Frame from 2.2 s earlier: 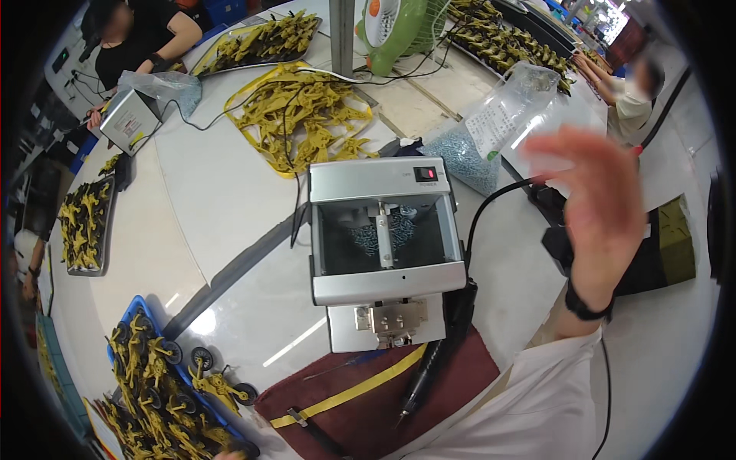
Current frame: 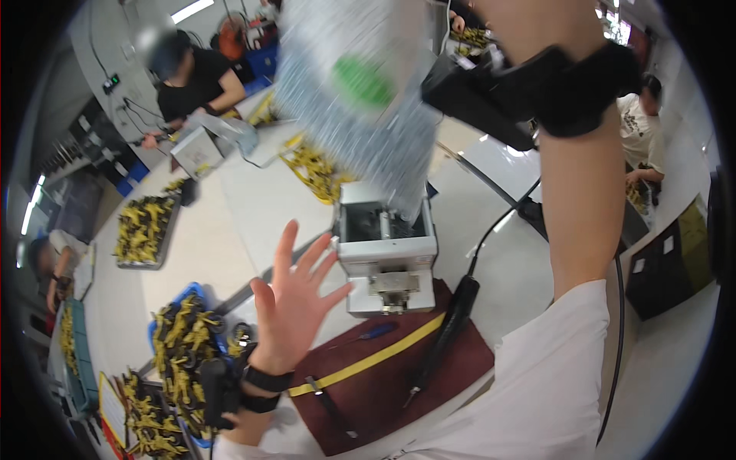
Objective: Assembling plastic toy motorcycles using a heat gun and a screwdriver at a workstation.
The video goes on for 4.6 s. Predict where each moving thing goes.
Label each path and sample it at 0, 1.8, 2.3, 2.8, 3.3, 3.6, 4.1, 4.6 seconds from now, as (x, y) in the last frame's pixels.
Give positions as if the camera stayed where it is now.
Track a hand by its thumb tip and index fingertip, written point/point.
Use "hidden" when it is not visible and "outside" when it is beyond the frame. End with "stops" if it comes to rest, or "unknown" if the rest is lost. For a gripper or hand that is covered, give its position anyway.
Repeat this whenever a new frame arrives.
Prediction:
clear plastic bag of screws: (359, 98) (273, 249) (312, 237) (295, 244) (335, 231) (332, 231) (335, 233) (326, 225)
left hand: (236, 279)/(286, 226) (176, 245)/(190, 243) (193, 223)/(197, 221) (202, 243)/(200, 240) (208, 255)/(199, 249) (210, 253)/(197, 246) (215, 252)/(196, 241) (218, 243)/(192, 224)

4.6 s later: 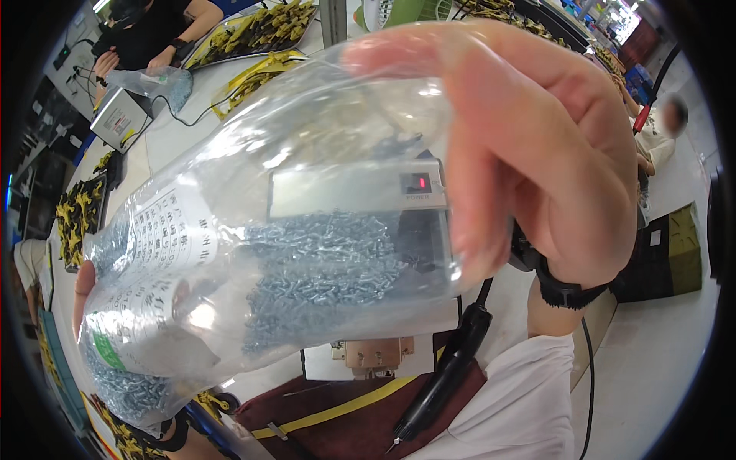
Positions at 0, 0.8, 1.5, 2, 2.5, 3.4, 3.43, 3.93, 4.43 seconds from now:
clear plastic bag of screws: (265, 247) (244, 299) (257, 320) (265, 300) (248, 315) (209, 358) (204, 355) (206, 360) (195, 441)
left hand: (110, 297)/(85, 258) (160, 288)/(208, 274) (293, 377)/(140, 236) (208, 305)/(209, 298) (160, 323)/(179, 306) (124, 357)/(126, 346) (124, 357)/(127, 346) (135, 366)/(145, 360) unknown
right hand: (485, 39)/(375, 66) (104, 263)/(159, 269) (111, 349)/(141, 336) (417, 72)/(389, 54) (498, 212)/(501, 203) (510, 224)/(510, 211) (509, 221)/(510, 209) (476, 214)/(474, 199) (134, 428)/(93, 380)

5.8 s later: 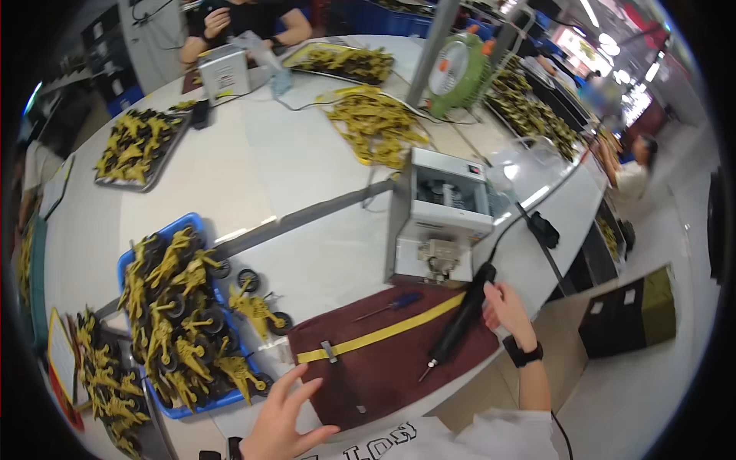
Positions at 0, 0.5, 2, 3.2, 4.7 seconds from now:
black electric screwdriver: (462, 316) (520, 351) (536, 333) (422, 377) (515, 310)
yellow toy motorcycle: (239, 373) (239, 373) (350, 355) (362, 365) (363, 364)
left hand: (335, 423)/(327, 376) (367, 422)/(366, 378) (393, 411)/(375, 354) (367, 402)/(359, 355) (368, 403)/(373, 365)
right hand: (491, 287)/(494, 291) (533, 344)/(569, 311) (588, 329)/(592, 266) (458, 423)/(484, 319) (580, 335)/(583, 242)

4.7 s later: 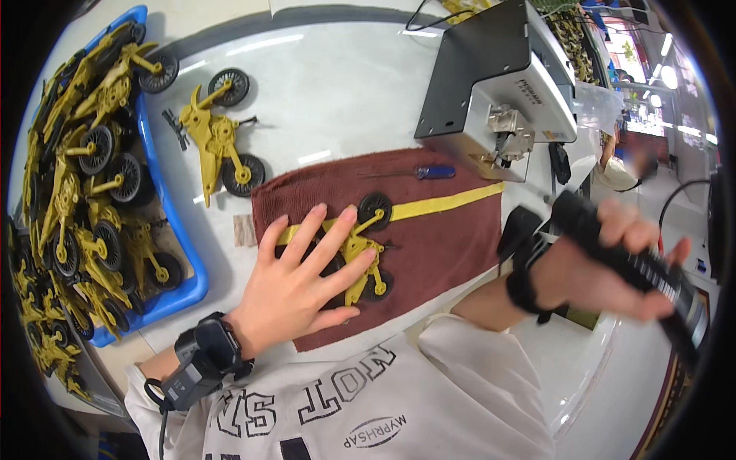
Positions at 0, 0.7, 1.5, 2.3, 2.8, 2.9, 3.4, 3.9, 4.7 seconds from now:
black electric screwdriver: (627, 264) (510, 349) (629, 228) (554, 287) (565, 274) (596, 316) (579, 327) (501, 389) (504, 366)
left hand: (352, 312)/(369, 257) (346, 313)/(355, 279) (353, 315)/(371, 266) (351, 312)/(375, 264) (350, 310)/(365, 264) (352, 316)/(364, 267) (355, 317)/(372, 258) (353, 305)/(362, 243) (350, 304)/(356, 228)
right hand: (664, 326)/(685, 234) (494, 418)/(590, 283) (668, 233)/(666, 180) (545, 346)/(597, 192) (551, 335)/(600, 193) (604, 388)/(669, 269) (588, 390)/(653, 269) (494, 441)/(585, 334) (429, 394)/(517, 325)

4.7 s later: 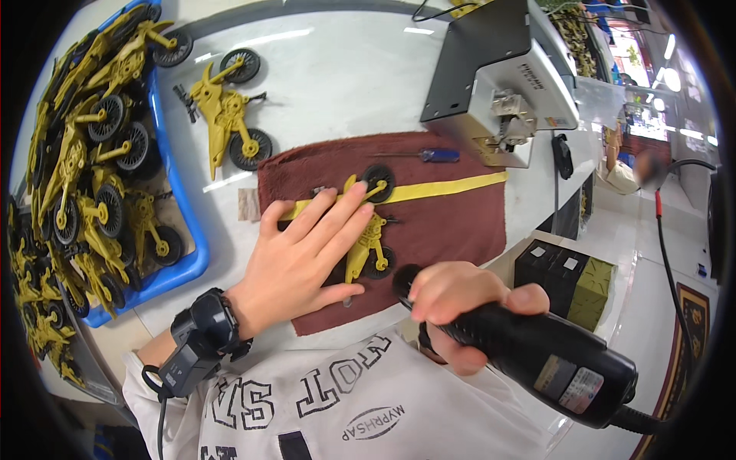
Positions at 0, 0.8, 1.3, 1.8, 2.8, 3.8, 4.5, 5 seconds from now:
black electric screwdriver: (517, 343) (528, 359) (498, 380) (577, 335) (555, 267) (578, 262) (617, 174) (525, 332)
yellow toy motorcycle: (94, 244) (94, 244) (94, 244) (94, 244) (87, 243) (356, 224) (362, 224) (362, 223)
left hand: (355, 290)/(364, 210) (356, 290)/(375, 221) (354, 285)/(373, 227) (360, 281)/(388, 235) (91, 243)/(87, 165) (360, 271)/(368, 191) (361, 269)/(369, 198) unknown
right hand: (438, 377)/(530, 296) (525, 421)/(623, 292) (395, 398)/(473, 334) (588, 376)/(626, 285) (579, 273)/(575, 226) (610, 274)/(610, 214) (640, 165)/(636, 120) (528, 373)/(578, 281)

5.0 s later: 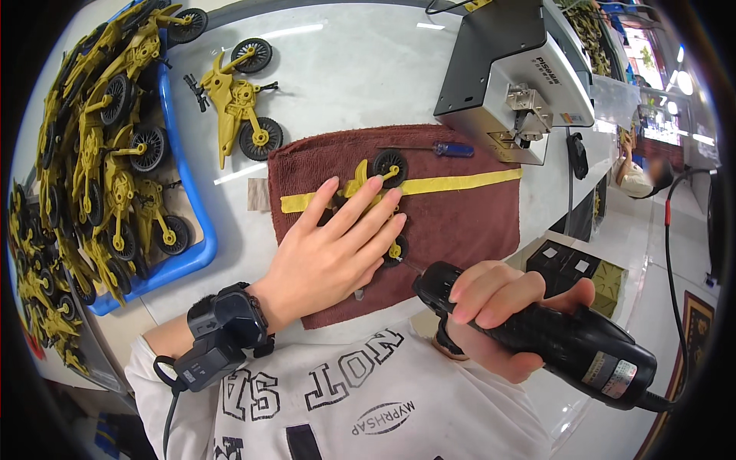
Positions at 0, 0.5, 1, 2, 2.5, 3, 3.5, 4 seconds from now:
black electric screwdriver: (535, 331) (532, 333) (639, 171) (554, 228) (637, 168) (586, 223) (572, 205) (550, 182)
right hand: (536, 375)/(592, 280) (467, 351)/(514, 288) (677, 157)/(672, 131) (439, 260)/(498, 117) (651, 146)/(657, 125) (598, 252)/(624, 128) (603, 237)/(622, 133) (549, 217)/(578, 98)

